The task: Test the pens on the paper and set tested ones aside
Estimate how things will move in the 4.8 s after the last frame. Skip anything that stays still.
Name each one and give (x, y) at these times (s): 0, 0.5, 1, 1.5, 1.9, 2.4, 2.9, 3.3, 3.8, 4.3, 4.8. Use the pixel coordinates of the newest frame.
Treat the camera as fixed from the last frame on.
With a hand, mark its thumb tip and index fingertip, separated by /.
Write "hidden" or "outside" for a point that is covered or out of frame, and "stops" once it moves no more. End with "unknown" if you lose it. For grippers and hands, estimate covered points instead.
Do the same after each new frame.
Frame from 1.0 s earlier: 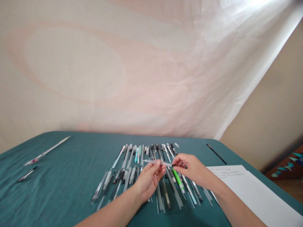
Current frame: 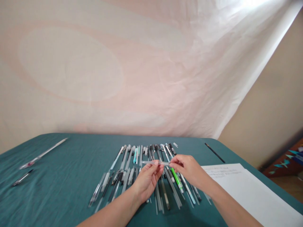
translucent white pen: (157, 163) (157, 163) (158, 163) (158, 163) (160, 163) (159, 163) (159, 163) (159, 163) (159, 162) (174, 181) (224, 160)
left hand: (157, 164)/(158, 162) (158, 163)/(158, 163) (158, 163)/(157, 162) (158, 163)/(159, 162) (158, 163)/(159, 162) (158, 163)/(159, 162) (159, 164)/(160, 162) (159, 163)/(159, 162) (159, 162)/(159, 161) (174, 171)/(176, 180) (182, 193)/(188, 192)
right hand: (171, 164)/(172, 168) (170, 166)/(172, 169) (171, 164)/(173, 172) (170, 166)/(173, 167) (171, 166)/(174, 167) (172, 165)/(176, 172) (173, 162)/(175, 169) (172, 165)/(176, 171) (173, 161)/(176, 172) (172, 169)/(163, 168) (214, 159)/(210, 161)

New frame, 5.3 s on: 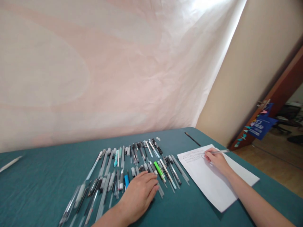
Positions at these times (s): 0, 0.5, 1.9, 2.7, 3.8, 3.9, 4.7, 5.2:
translucent white pen: (214, 153) (215, 152) (216, 152) (198, 149) (155, 160) (154, 167) (155, 172) (158, 176)
small clear pen cap: (158, 139) (158, 139) (158, 139) (158, 139) (145, 160) (144, 162) (137, 165) (141, 168)
left hand: (159, 188)/(165, 184) (158, 188)/(164, 183) (157, 186)/(162, 183) (153, 182)/(158, 180) (143, 170)/(144, 163) (143, 170)/(143, 163) (136, 160)/(135, 163) (141, 164)/(139, 165)
right hand: (205, 152)/(206, 155) (206, 154)/(207, 157) (207, 154)/(208, 157) (190, 147)/(187, 147) (150, 157)/(150, 152) (148, 164)/(148, 158) (152, 166)/(150, 168) (151, 169)/(149, 172)

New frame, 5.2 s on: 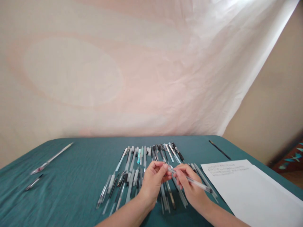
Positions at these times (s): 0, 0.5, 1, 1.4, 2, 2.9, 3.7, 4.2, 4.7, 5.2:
translucent white pen: (190, 180) (190, 181) (186, 180) (169, 159) (213, 142) (220, 148) stops
small clear pen cap: (169, 168) (168, 170) (185, 153) (194, 144) (203, 135) (211, 141) stops
black pen: (178, 152) (178, 152) (178, 152) (178, 152) (178, 152) (178, 152) (178, 152) (179, 150) (171, 171) (167, 173)
left hand: (168, 165)/(165, 166) (169, 167)/(165, 168) (170, 167)/(164, 168) (157, 157)/(154, 158) (170, 176)/(171, 169) (171, 180)/(176, 178) (168, 177)/(174, 175) (169, 179)/(173, 176) (165, 160)/(169, 161) (163, 159)/(167, 160)
right hand: (178, 172)/(176, 175) (177, 174)/(175, 178) (176, 173)/(175, 178) (183, 160)/(183, 162) (219, 148)/(218, 150) (225, 153)/(224, 154) (183, 150)/(182, 150) (182, 152)/(182, 152) (167, 166)/(166, 165) (178, 150)/(178, 152)

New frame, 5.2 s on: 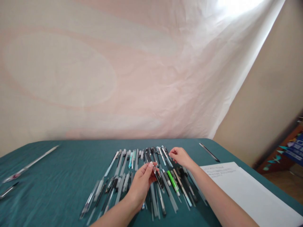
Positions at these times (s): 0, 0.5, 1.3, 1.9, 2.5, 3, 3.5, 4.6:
left hand: (154, 163)/(158, 165) (156, 166)/(160, 168) (161, 170)/(167, 180) (162, 172)/(168, 177) (162, 171)/(167, 180) (161, 171)/(166, 173) (160, 171)/(165, 181) (162, 172)/(166, 179)
right hand: (170, 154)/(170, 155) (172, 157)/(172, 156) (164, 148)/(164, 148) (165, 150)/(165, 150) (163, 154)/(164, 154) (173, 152)/(168, 150) (171, 157)/(167, 156) (166, 149)/(163, 147)

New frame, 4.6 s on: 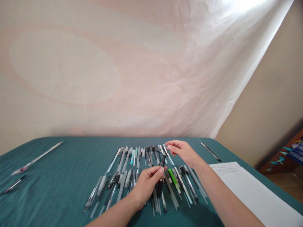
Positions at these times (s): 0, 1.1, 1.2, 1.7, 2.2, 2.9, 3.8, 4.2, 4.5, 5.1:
small metal pen tip: (165, 146) (165, 148) (169, 147) (170, 150) (171, 153) (165, 152) hidden hidden hidden hidden
right hand: (168, 147)/(165, 145) (168, 150)/(165, 151) (170, 145)/(168, 146) (167, 148)/(168, 147) (170, 151)/(170, 152) (166, 154)/(162, 150) (166, 157)/(165, 157) (165, 155)/(166, 156) (166, 156)/(162, 156) (166, 156)/(162, 156)

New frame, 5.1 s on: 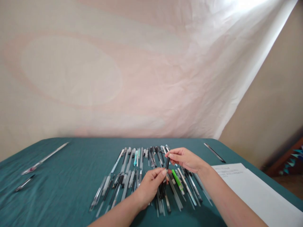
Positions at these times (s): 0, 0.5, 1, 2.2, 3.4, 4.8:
black pen: (165, 175) (166, 175) (166, 176) (164, 175) (164, 175) (152, 159)
left hand: (166, 170)/(172, 176) (167, 171)/(173, 179) (168, 171)/(171, 182) (166, 169)/(170, 181) (165, 169)/(170, 176) (150, 151)/(154, 149)
right hand: (170, 157)/(166, 157) (167, 155)/(170, 159) (166, 157)/(170, 159) (169, 151)/(166, 156) (166, 152)/(164, 158) (166, 191)/(154, 155)

